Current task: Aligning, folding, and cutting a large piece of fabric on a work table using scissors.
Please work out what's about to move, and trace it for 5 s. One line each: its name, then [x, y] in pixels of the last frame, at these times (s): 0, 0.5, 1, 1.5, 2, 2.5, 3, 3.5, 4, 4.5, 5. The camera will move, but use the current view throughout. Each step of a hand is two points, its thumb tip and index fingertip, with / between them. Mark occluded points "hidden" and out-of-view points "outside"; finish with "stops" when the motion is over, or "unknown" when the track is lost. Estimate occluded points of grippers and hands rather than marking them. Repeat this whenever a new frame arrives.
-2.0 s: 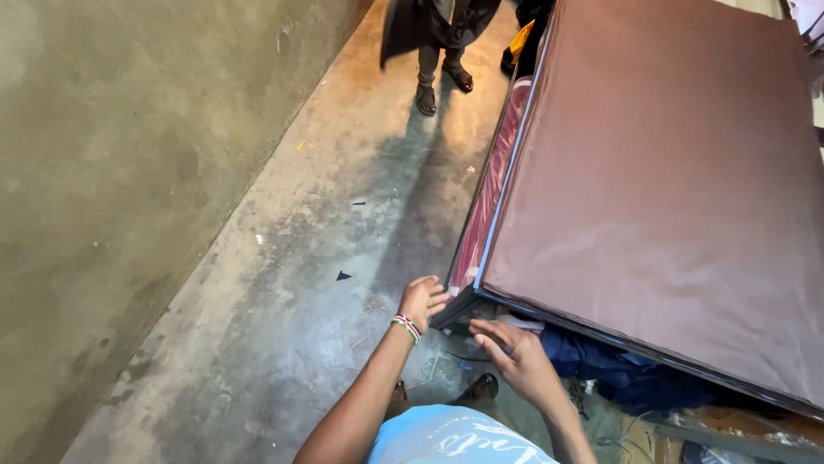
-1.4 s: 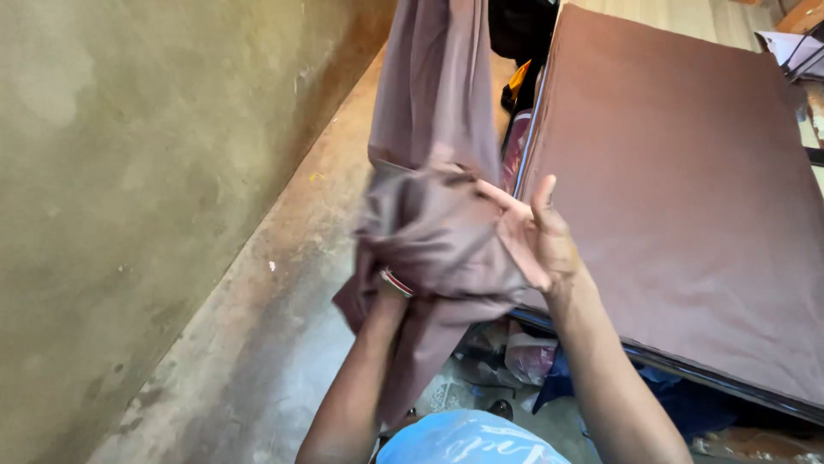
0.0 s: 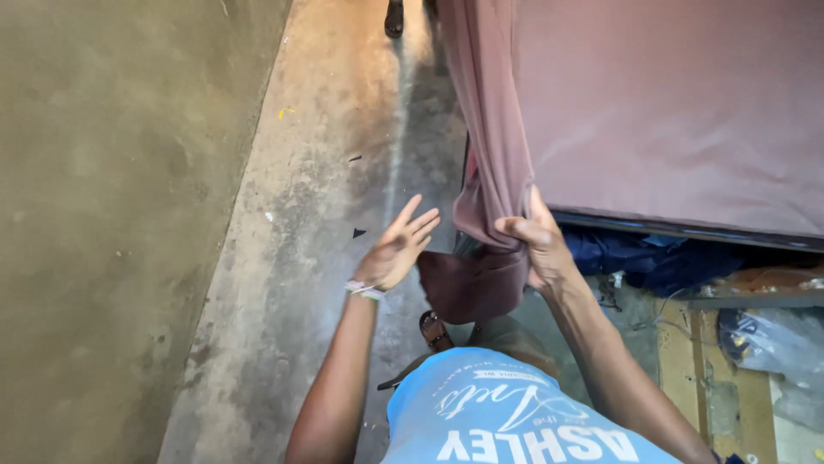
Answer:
mauve-brown fabric sheet: [492, 168] [462, 155] [393, 158] [400, 182] [384, 172] [392, 183] [405, 199] [376, 188] [361, 193] [348, 196] [340, 236]
left hand: [410, 241]/[418, 196] [378, 203]/[382, 209] [255, 177]/[250, 177] [358, 229]/[363, 217] [393, 254]/[397, 252] [430, 264]/[411, 238] [406, 279]/[408, 266] [397, 290]/[397, 288] [384, 281]/[379, 281] [366, 291]/[370, 293] [346, 312]/[352, 302]
right hand: [500, 227]/[507, 179] [559, 227]/[580, 184] [529, 330]/[541, 320] [457, 353]/[453, 339] [390, 294]/[404, 299] [408, 296]/[412, 307] [452, 322]/[453, 327] [388, 331]/[398, 327] [374, 316]/[385, 318] [373, 316]/[371, 312] [355, 333]/[355, 335]

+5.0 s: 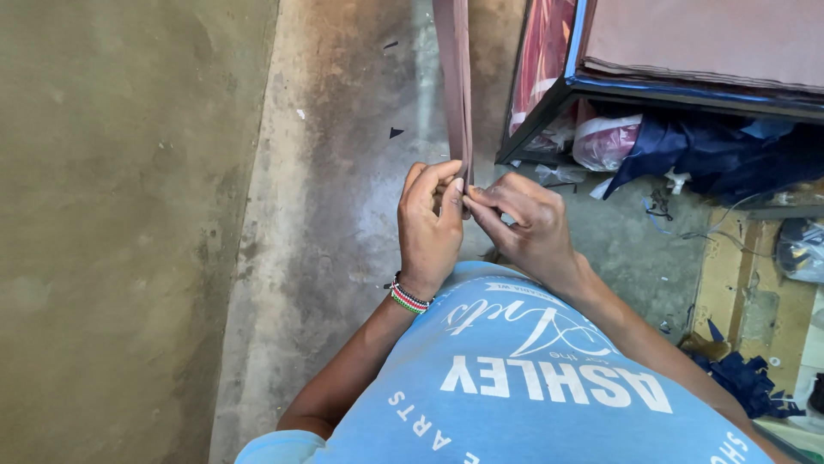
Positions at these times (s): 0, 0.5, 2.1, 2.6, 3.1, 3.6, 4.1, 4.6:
mauve-brown fabric sheet: [456, 84] [448, 110] [167, 134] [208, 52] [366, 2] outside outside outside
left hand: [453, 178]/[459, 167] [447, 194]/[458, 193] unknown
right hand: [470, 197]/[470, 198] [469, 215]/[465, 214] [401, 185]/[385, 181] [457, 163]/[454, 171] [639, 166]/[635, 171] outside outside outside

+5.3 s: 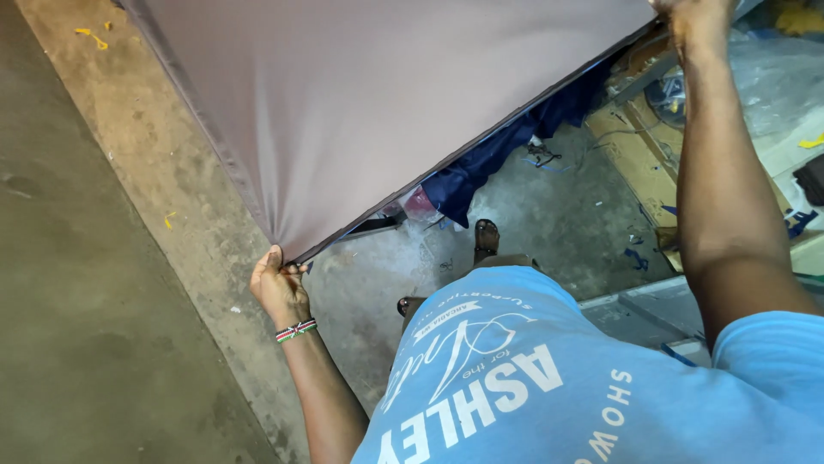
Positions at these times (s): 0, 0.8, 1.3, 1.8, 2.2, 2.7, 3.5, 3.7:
mauve-brown fabric sheet: [373, 90] [423, 76] [410, 73] [385, 62] [377, 76] [335, 91] stops
left hand: [277, 249]/[277, 252] [262, 140]/[256, 114] [246, 174]/[224, 150] [249, 191]/[228, 167] [250, 195]/[232, 172] [265, 214]/[248, 196] [279, 222]/[269, 205] [286, 216]/[273, 202]

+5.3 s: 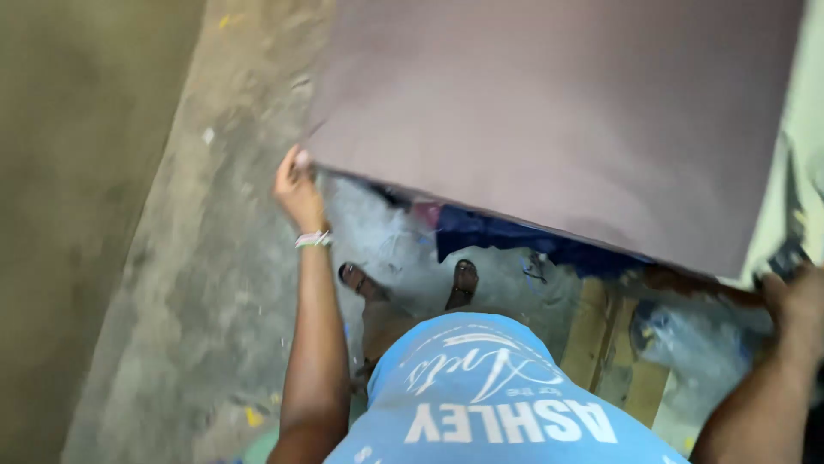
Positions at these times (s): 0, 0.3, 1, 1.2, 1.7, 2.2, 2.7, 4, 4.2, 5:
mauve-brown fabric sheet: [547, 116] [508, 139] [505, 127] [483, 123] [464, 127] [464, 120] [452, 132] [433, 131] [436, 123] [422, 127]
black-handled tailor's scissors: [784, 258] [791, 256] [672, 249] [622, 245] [521, 229] [508, 217] [487, 212] [449, 195] [437, 188] [411, 178]
left hand: [310, 161]/[300, 146] [310, 149]/[304, 140] [356, 161]/[355, 162] [343, 163]/[343, 165] [409, 190]/[409, 185] [419, 181]/[421, 181] [418, 183]/[421, 184] [425, 187]/[426, 185] [429, 182]/[431, 181] [435, 185]/[437, 182]

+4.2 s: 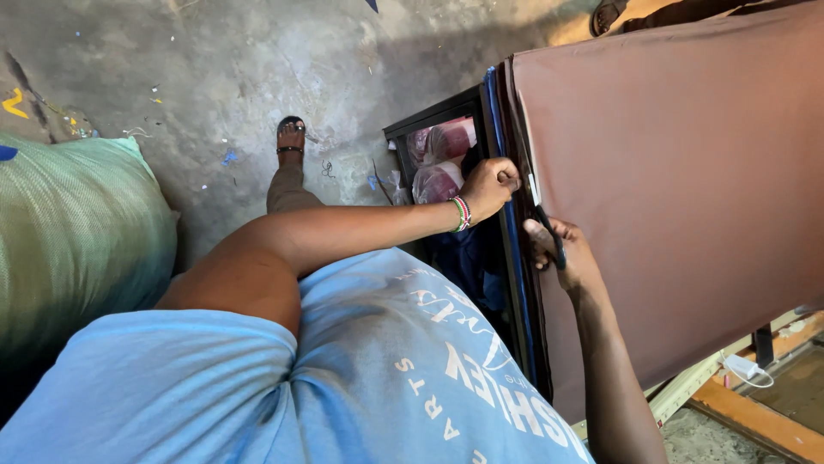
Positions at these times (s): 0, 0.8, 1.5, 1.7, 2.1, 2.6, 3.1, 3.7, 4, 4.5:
mauve-brown fabric sheet: [676, 200] [683, 195] [667, 209] [667, 209] [667, 209] [645, 273] [641, 266] [629, 218] [621, 224] [638, 220]
black-handled tailor's scissors: [536, 200] [532, 171] [495, 186] [459, 217] [448, 248] [544, 301] [551, 306] [574, 398] [568, 431] [546, 398]
thin fabric strip: hidden hidden [484, 189] [432, 203] [402, 182] hidden hidden hidden hidden hidden
left hand: [517, 183]/[519, 184] [519, 190]/[522, 190] [486, 201]/[487, 201] [432, 207]/[429, 210] [406, 177]/[390, 178] [547, 169]/[514, 141] [572, 182]/[520, 155] [563, 191]/[535, 173] [563, 191]/[535, 171] [565, 199]/[539, 164]
right hand: [526, 223]/[534, 243] [520, 191]/[526, 212] [489, 219]/[504, 236] [453, 248]/[471, 265] [433, 279]/[437, 293] [524, 321]/[520, 339] [526, 327]/[524, 335] [564, 396]/[544, 398] [559, 420]/[538, 431] [530, 406]/[526, 409]

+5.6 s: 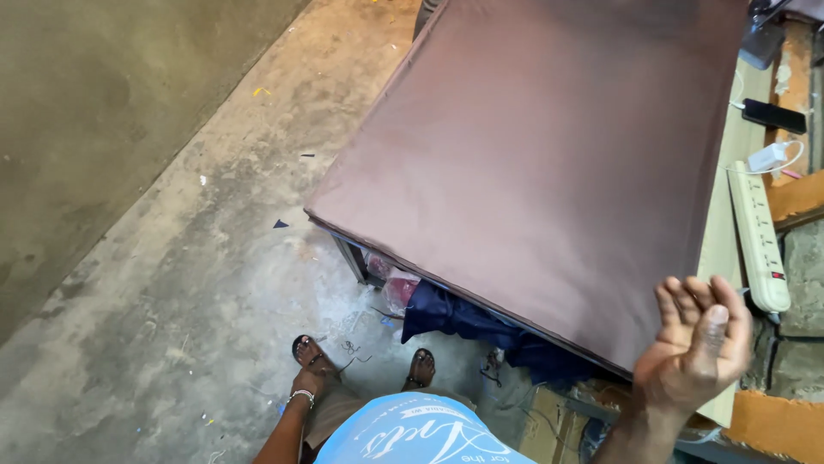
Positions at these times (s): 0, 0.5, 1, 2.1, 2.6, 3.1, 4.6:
left hand: [326, 370]/[317, 367] [316, 362]/[316, 365] [271, 339]/[274, 339] [225, 321]/[226, 328] [223, 306]/[225, 310] [187, 246]/[191, 253] [128, 195]/[130, 190]

